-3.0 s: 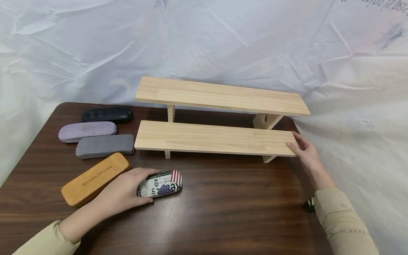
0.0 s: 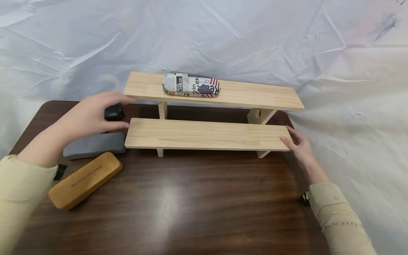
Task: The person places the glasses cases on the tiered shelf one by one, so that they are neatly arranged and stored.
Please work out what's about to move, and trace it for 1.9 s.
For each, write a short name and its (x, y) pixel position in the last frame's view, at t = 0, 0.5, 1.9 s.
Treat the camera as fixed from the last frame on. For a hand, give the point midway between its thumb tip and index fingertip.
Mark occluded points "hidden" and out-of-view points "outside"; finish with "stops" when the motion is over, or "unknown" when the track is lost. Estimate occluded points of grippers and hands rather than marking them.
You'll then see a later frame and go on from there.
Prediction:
left hand: (130, 115) (102, 154) (92, 180)

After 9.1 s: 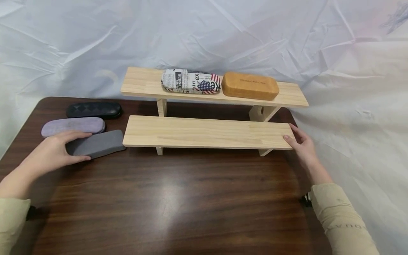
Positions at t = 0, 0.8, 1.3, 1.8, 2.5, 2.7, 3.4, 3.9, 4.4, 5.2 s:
gray glasses case: (94, 144) (78, 131) (116, 128) (149, 127) (160, 130) stops
left hand: (87, 148) (67, 136) (108, 132) (142, 129) (154, 131) (154, 130) (127, 126) (90, 121) (68, 123) (69, 125)

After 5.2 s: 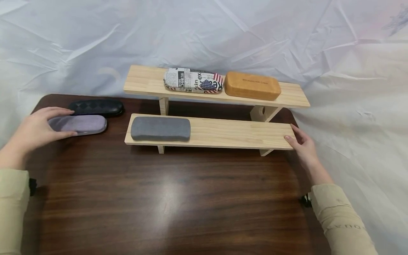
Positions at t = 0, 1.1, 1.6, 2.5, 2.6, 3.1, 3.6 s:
purple glasses case: (77, 125) (78, 125) (79, 125) hidden hidden (148, 124) (179, 125)
left hand: (71, 123) (71, 127) (72, 127) (92, 121) (97, 121) (142, 123) (177, 125)

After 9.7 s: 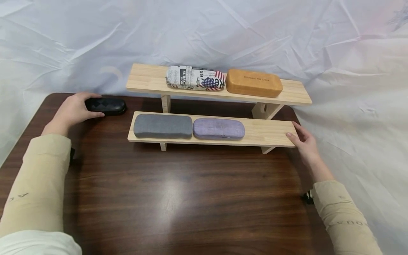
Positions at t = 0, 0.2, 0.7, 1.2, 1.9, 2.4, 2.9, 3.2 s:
black glasses case: (102, 106) (101, 106) (100, 110) (98, 114) (95, 113) (120, 118) (158, 121) (180, 122)
left hand: (100, 104) (99, 105) (97, 109) (94, 114) (91, 113) (117, 120) (156, 120) (178, 122)

